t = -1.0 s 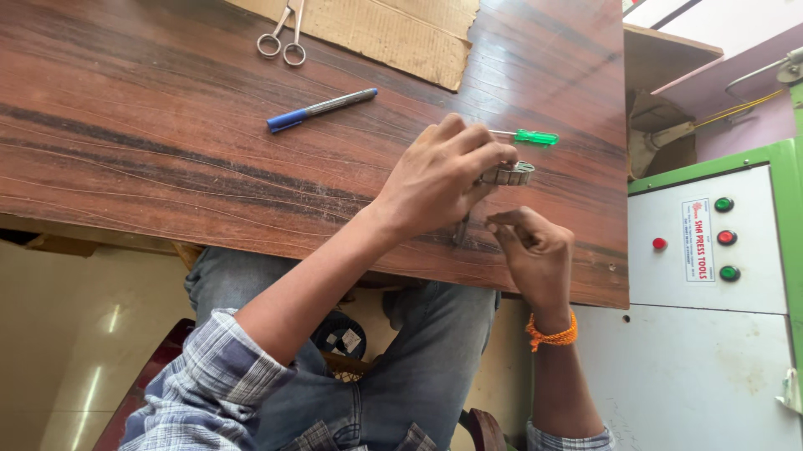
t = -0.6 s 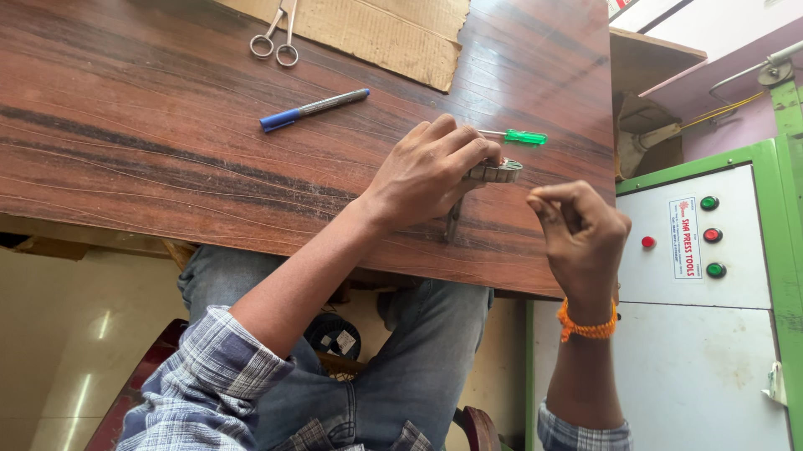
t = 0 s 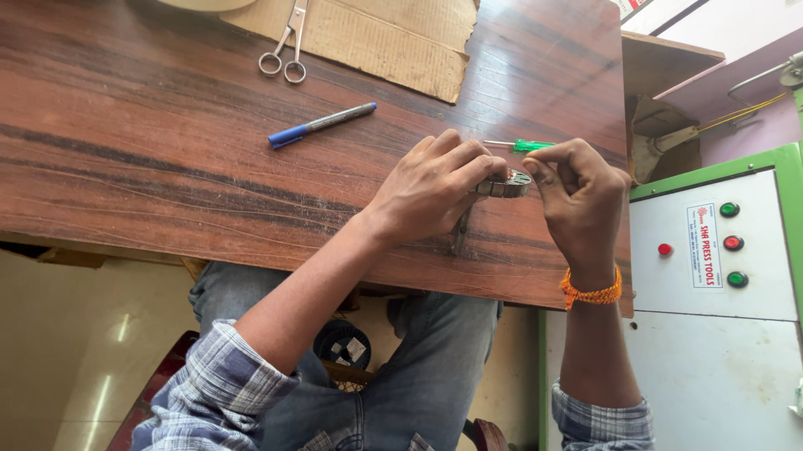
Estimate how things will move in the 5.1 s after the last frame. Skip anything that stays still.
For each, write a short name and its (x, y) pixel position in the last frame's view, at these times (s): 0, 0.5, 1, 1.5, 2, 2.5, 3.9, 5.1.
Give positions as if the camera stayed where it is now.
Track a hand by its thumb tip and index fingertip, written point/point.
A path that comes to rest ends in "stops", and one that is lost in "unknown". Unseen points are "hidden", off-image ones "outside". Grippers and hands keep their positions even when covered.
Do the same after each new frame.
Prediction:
metal motor stator with shaft and copper windings: (492, 188) (492, 186) (492, 176) (463, 182) (470, 184) (472, 183) (480, 172) (476, 173)
left hand: (477, 192)/(503, 161) (469, 192)/(501, 163) (507, 148)/(495, 105) (469, 172)/(481, 167) (471, 174)/(485, 166) (477, 174)/(490, 163) (473, 188)/(500, 153) (462, 183)/(486, 149)
right hand: (530, 159)/(536, 160) (529, 135)/(534, 138) (503, 119)/(509, 117) (507, 179)/(510, 169) (517, 178)/(521, 178) (497, 195)/(503, 194) (463, 211)/(464, 205) (471, 216)/(470, 208)

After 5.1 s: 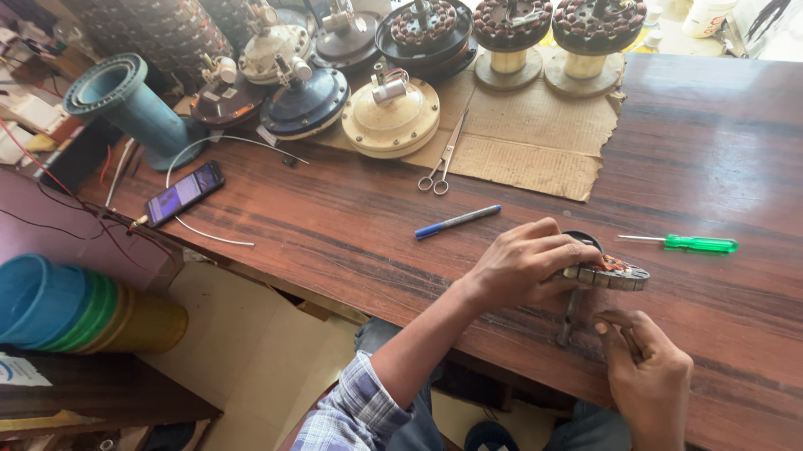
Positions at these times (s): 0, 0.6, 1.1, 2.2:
metal motor stator with shaft and copper windings: (593, 276) (577, 287) (578, 287) (598, 286)
left hand: (580, 286)/(600, 250) (566, 298)/(586, 266) (570, 301)/(590, 267) (611, 272)/(613, 257)
right hand: (605, 326)/(604, 317) (620, 321)/(622, 320) (619, 278)/(622, 279) (621, 226)/(631, 225)

